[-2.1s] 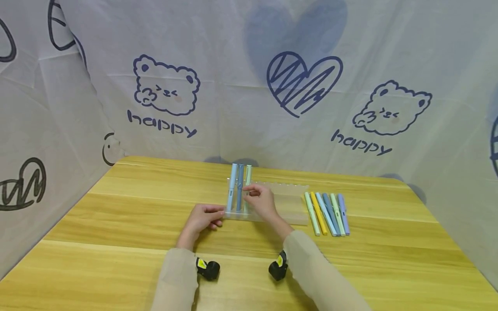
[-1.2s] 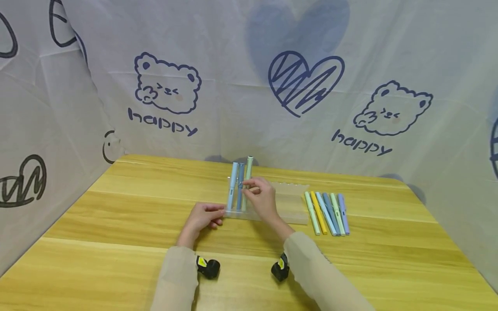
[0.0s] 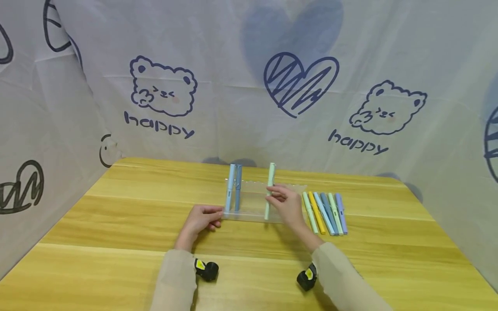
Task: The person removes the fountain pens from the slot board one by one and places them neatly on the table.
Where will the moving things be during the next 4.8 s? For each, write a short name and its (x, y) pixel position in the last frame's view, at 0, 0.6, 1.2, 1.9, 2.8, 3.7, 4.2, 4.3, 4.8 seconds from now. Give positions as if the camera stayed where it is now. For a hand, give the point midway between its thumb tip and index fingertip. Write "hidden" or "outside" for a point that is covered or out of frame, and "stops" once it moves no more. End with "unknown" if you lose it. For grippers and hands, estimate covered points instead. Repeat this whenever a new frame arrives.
light green fountain pen: (269, 191) (283, 193) (313, 196) (341, 196) (349, 210) (348, 213) stops
right hand: (264, 191) (278, 193) (307, 194) (333, 193) (341, 206) (341, 210) (340, 205) (338, 203) (327, 195)

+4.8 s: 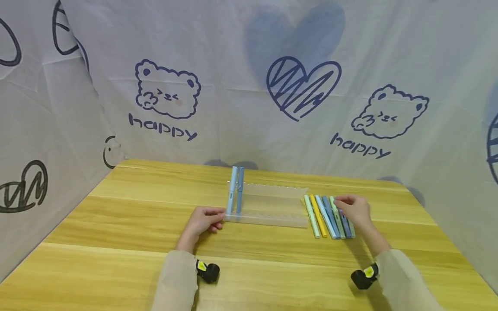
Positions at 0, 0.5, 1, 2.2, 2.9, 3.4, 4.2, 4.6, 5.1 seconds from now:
dark blue fountain pen: (240, 190) (240, 190) (240, 190) (240, 190) (240, 190) (240, 190) (249, 185) (259, 189) (271, 190)
right hand: (329, 198) (314, 197) (296, 195) (256, 193) (240, 192) (237, 193) (243, 186) (253, 186) (265, 185)

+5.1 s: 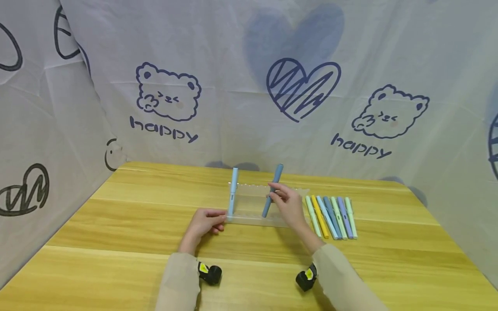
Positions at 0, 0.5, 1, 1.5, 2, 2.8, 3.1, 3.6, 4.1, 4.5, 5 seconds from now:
dark blue fountain pen: (272, 191) (284, 194) (296, 196) (308, 198) (326, 199) (353, 202) (357, 205) (359, 210) (359, 215) stops
right hand: (266, 186) (277, 189) (288, 191) (301, 193) (319, 193) (341, 193) (346, 195) (350, 200) (350, 207) stops

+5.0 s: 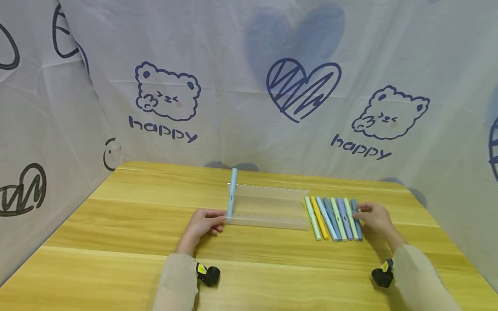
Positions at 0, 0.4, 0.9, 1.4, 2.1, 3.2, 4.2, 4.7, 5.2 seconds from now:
right hand: (347, 208) (341, 200) (328, 196) (311, 194) (279, 194) (239, 195) (228, 194) (228, 188) (236, 186)

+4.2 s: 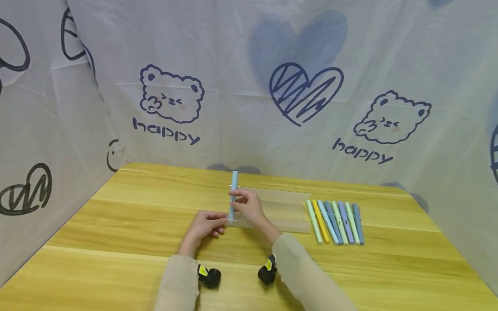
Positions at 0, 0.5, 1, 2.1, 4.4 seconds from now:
light blue fountain pen: (233, 194) (234, 191) (242, 190) (271, 200) (364, 211)
right hand: (229, 196) (230, 190) (238, 188) (267, 193) (353, 201)

